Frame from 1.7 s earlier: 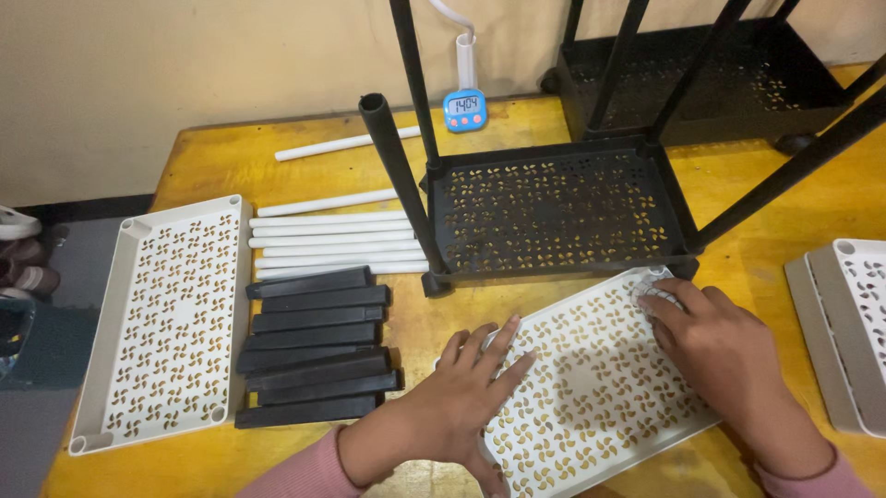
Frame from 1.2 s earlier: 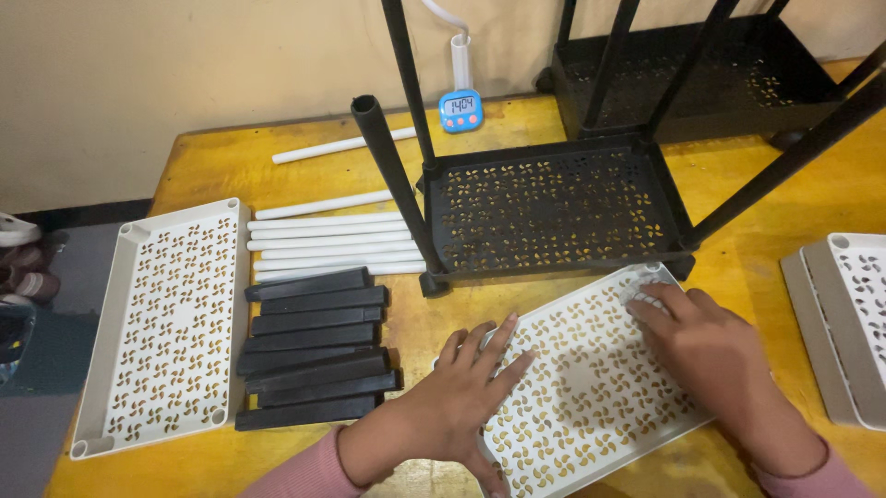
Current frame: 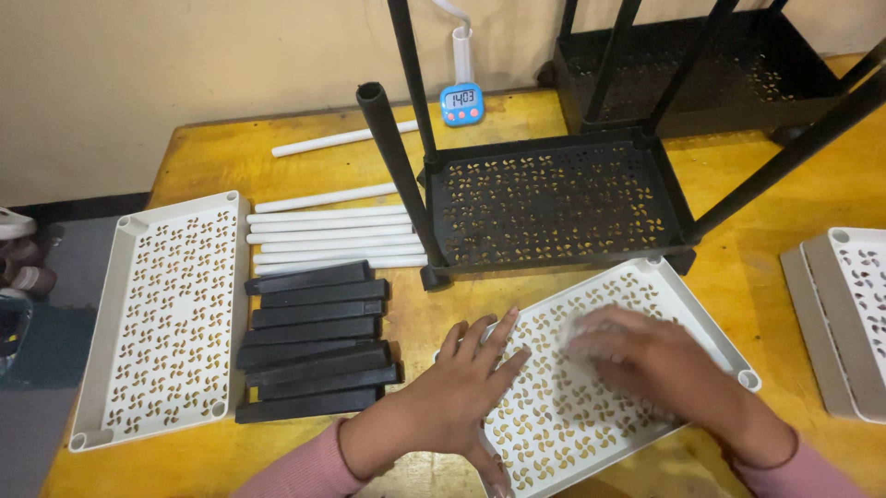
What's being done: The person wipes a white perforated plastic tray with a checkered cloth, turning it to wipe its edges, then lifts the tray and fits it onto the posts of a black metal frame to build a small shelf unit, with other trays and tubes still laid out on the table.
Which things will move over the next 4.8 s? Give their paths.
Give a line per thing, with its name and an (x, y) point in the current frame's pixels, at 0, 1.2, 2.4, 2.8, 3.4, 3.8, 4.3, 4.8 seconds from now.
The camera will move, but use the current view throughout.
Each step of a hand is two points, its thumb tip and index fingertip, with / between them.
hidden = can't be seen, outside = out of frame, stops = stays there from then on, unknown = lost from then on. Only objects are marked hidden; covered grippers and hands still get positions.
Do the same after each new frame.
checkered cloth: (576, 342) (632, 276) (661, 277) (683, 308) (722, 342) (744, 367) (758, 428) (576, 481)
right hand: (589, 372)/(570, 351) (623, 315)/(606, 290) (668, 307)/(659, 276) (688, 331)/(671, 300) (698, 336)/(692, 303) (725, 358)/(715, 330) (733, 420)/(705, 381) outside/(569, 482)

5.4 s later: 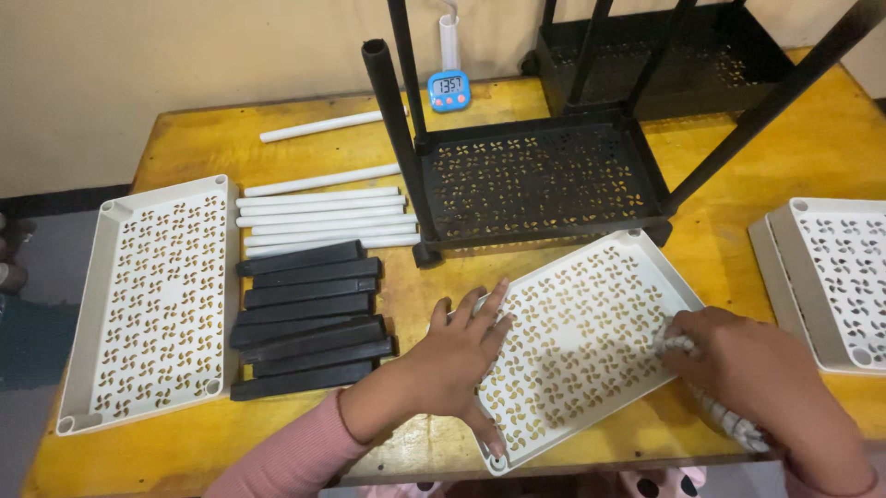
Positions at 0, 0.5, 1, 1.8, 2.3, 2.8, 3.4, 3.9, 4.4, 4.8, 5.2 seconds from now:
white perforated plastic tray: (576, 344) (575, 343) (575, 343) (574, 340) (571, 339) (571, 340) (568, 339) stops
checkered cloth: (706, 387) (678, 433) (530, 435) (681, 332) (571, 433) (559, 440) (478, 432) (435, 388) (430, 358) (480, 325) (481, 309)
black plastic bar: (312, 340) (312, 340) (312, 340) (312, 340) (312, 340) (312, 340) (312, 340) (312, 340) (300, 363) stops
left hand: (490, 462)/(502, 317) (490, 461)/(502, 317) (491, 462)/(501, 316) (498, 457)/(499, 315) (500, 458)/(499, 314) (501, 356)/(510, 295) (465, 316)/(498, 294) (486, 295)/(499, 277) (457, 284)/(487, 276) (468, 311)/(470, 292) (459, 317)/(464, 309)
right hand: (670, 359)/(675, 336) (622, 411)/(621, 380) (536, 455)/(518, 427) (674, 356)/(678, 333) (561, 440)/(544, 413) (552, 450)/(536, 428) (507, 470)/(480, 453) (452, 412)/(424, 401) (457, 381)/(417, 370) (519, 345)/(485, 333) (499, 335)/(477, 313)

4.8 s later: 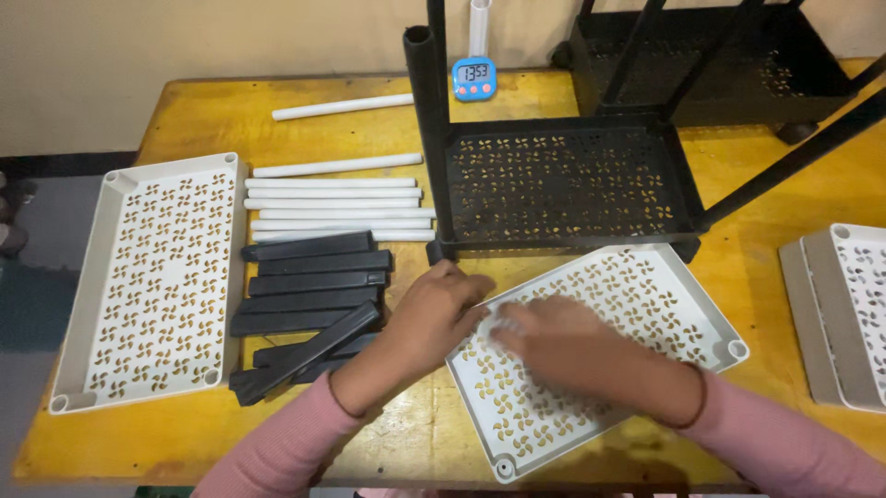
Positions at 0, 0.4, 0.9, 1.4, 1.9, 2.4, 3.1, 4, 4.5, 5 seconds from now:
checkered cloth: (493, 326) (496, 311) (577, 271) (482, 357) (499, 306) (573, 258) (540, 317) (527, 363) (623, 336) (599, 334)
left hand: (482, 312)/(487, 292) (473, 316)/(478, 309) (469, 320)/(483, 307) (467, 318)/(481, 302) (473, 323)/(479, 311) (464, 320)/(489, 295) (464, 317)/(487, 288) (472, 323)/(515, 283) (476, 297)/(465, 263) (531, 381)/(530, 331)
right hand: (531, 350)/(497, 335) (513, 339)/(491, 314) (585, 310)/(576, 292) (492, 386)/(470, 376) (507, 340)/(492, 323) (580, 284)/(580, 271) (568, 338)/(556, 335) (543, 390)/(521, 375) (621, 362)/(617, 338) (593, 360)/(593, 337)

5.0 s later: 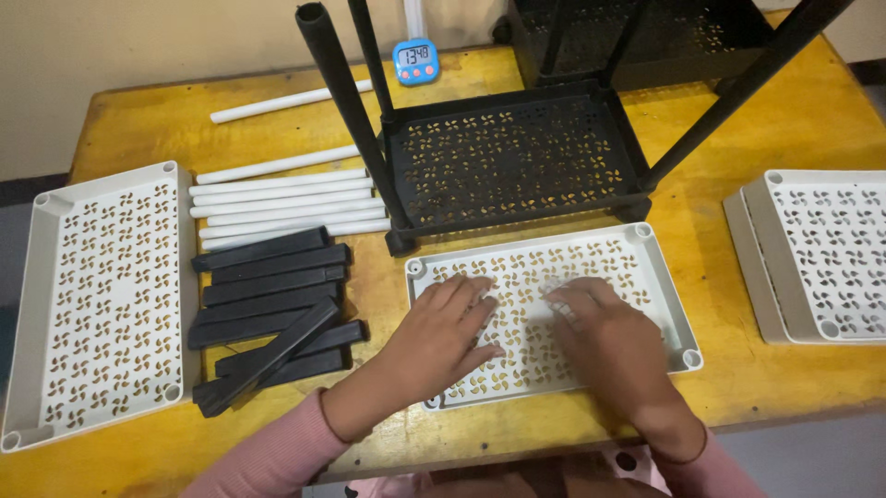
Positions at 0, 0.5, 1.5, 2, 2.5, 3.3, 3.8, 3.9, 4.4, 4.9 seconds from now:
checkered cloth: (559, 300) (613, 275) (505, 337) (635, 276) (659, 365) (490, 388) (480, 375) (486, 369) (472, 361) (465, 291)
left hand: (497, 354)/(491, 305) (498, 342)/(469, 277) (464, 340)/(466, 276) (460, 330)/(463, 270) (479, 326)/(463, 268) (461, 293)/(462, 253) (443, 284)/(443, 255) (439, 283)/(439, 253) (427, 279)/(432, 250) (412, 272)/(427, 249)
right hand: (556, 325)/(553, 303) (607, 302)/(599, 285) (504, 359)/(491, 338) (639, 288)/(632, 273) (642, 332)/(626, 320) (490, 388)/(460, 392) (455, 366)/(457, 358) (452, 353)/(455, 347) (452, 357)/(450, 342) (439, 299)/(448, 255)

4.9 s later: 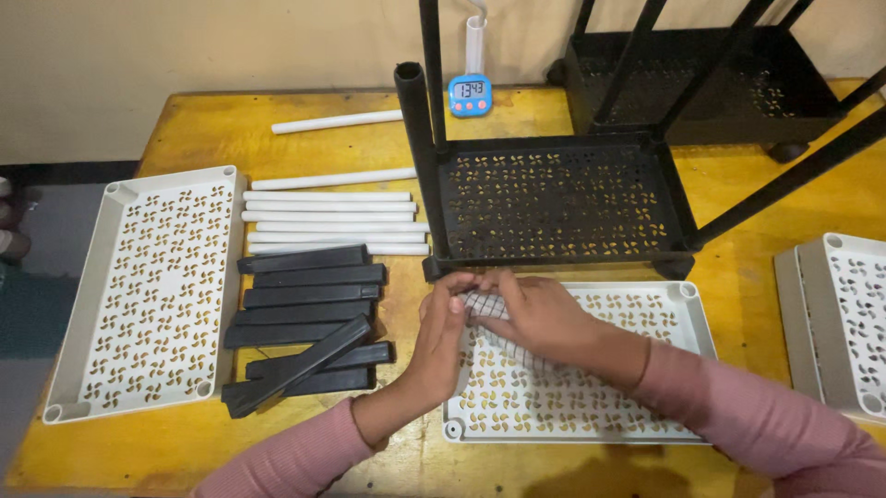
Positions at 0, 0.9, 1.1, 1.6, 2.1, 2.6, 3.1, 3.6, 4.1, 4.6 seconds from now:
checkered cloth: (501, 325) (495, 377) (486, 402) (489, 335) (503, 385) (497, 352) (507, 336) (530, 337) (577, 408) (565, 343)
left hand: (456, 301)/(469, 279) (441, 296)/(467, 281) (440, 296)/(466, 280) (443, 300)/(466, 282) (470, 303)/(465, 282) (472, 303)/(472, 285) (474, 304)/(472, 284) (465, 313)/(478, 288) (477, 316)/(482, 282) (482, 318)/(488, 293)
right hand: (475, 329)/(488, 287) (475, 384)/(482, 353) (470, 416)/(476, 377) (469, 333)/(483, 303) (483, 396)/(487, 360) (484, 360)/(494, 337) (487, 342)/(498, 319) (508, 330)/(525, 311) (555, 414)/(559, 382) (540, 316)/(559, 295)

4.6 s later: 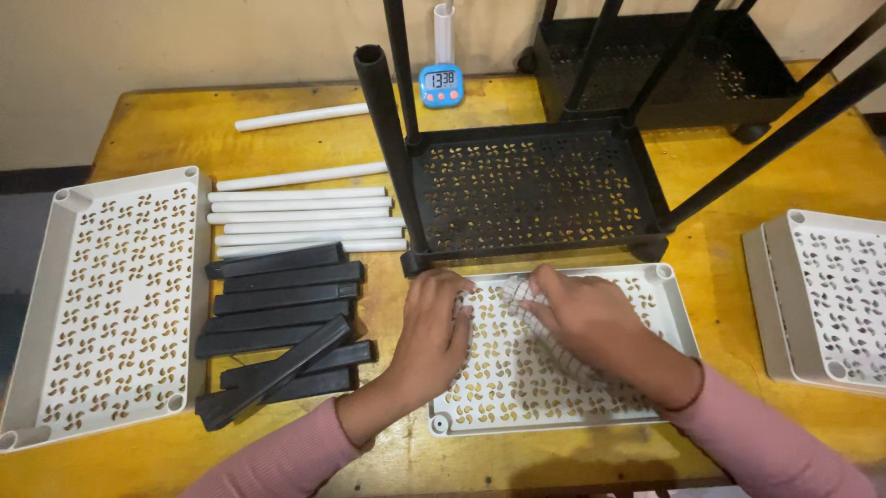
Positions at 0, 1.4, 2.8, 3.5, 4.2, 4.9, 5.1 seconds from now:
white perforated plastic tray: (561, 347) (556, 344) (567, 353) (567, 356) (612, 302) (601, 334) (597, 339)
checkered cloth: (547, 332) (583, 401) (555, 363) (731, 370) (766, 387) (862, 475) (764, 405)
left hand: (463, 313)/(468, 287) (466, 320)/(467, 290) (471, 319)/(472, 283) (433, 315)/(421, 314) (433, 341)/(443, 300) (449, 383)/(477, 325) (450, 382)/(477, 340)
right hand: (521, 306)/(539, 285) (567, 394)/(548, 381) (570, 355)/(561, 344) (710, 338)/(711, 276) (757, 354)/(788, 283) (806, 474)/(777, 412) (743, 385)/(715, 320)

